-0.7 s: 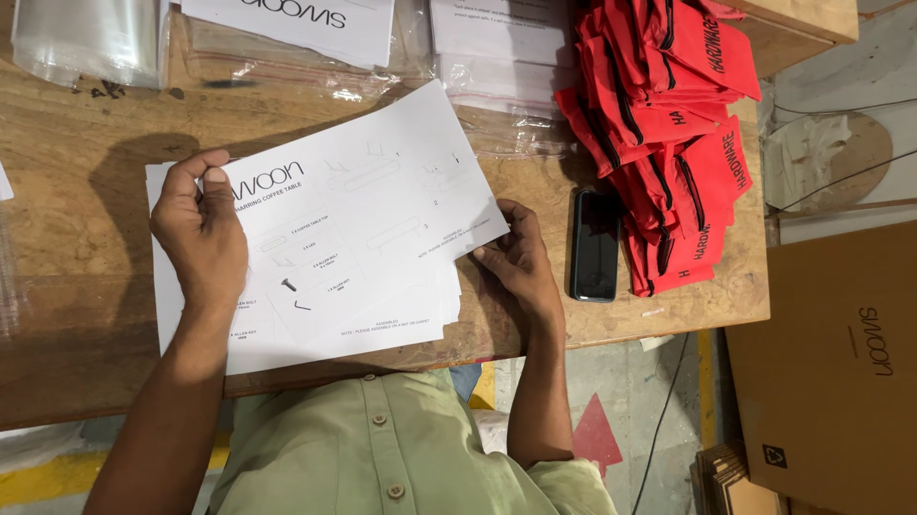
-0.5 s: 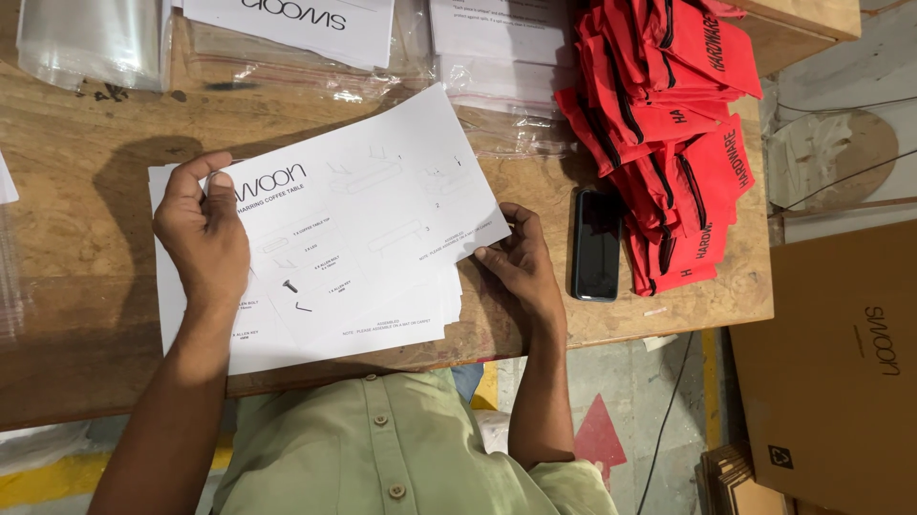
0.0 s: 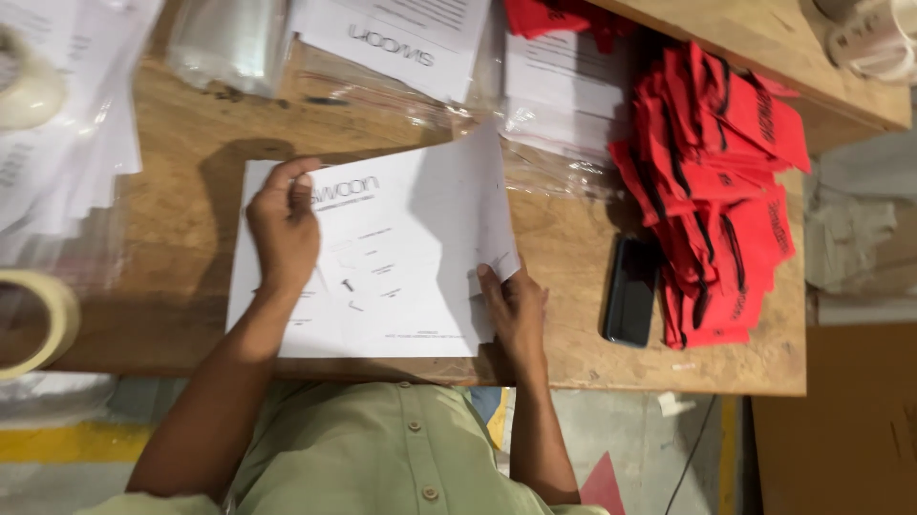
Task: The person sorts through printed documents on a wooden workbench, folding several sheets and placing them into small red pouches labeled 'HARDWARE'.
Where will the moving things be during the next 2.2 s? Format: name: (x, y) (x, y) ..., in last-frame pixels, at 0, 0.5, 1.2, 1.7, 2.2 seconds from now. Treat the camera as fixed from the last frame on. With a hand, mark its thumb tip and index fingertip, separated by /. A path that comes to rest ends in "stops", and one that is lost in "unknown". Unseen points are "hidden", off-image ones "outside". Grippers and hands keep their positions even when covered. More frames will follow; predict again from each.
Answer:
white printed instruction sheet: (405, 239) (380, 240) (375, 244) (377, 248) (378, 259)
left hand: (304, 176)/(312, 165) (297, 177)/(314, 158) (315, 184)/(315, 161) (334, 186)/(318, 172) (333, 188)/(328, 172)
right hand: (481, 274)/(487, 256) (419, 311)/(384, 275) (399, 336)/(403, 282) (405, 339)/(402, 290) (375, 252)/(392, 192)

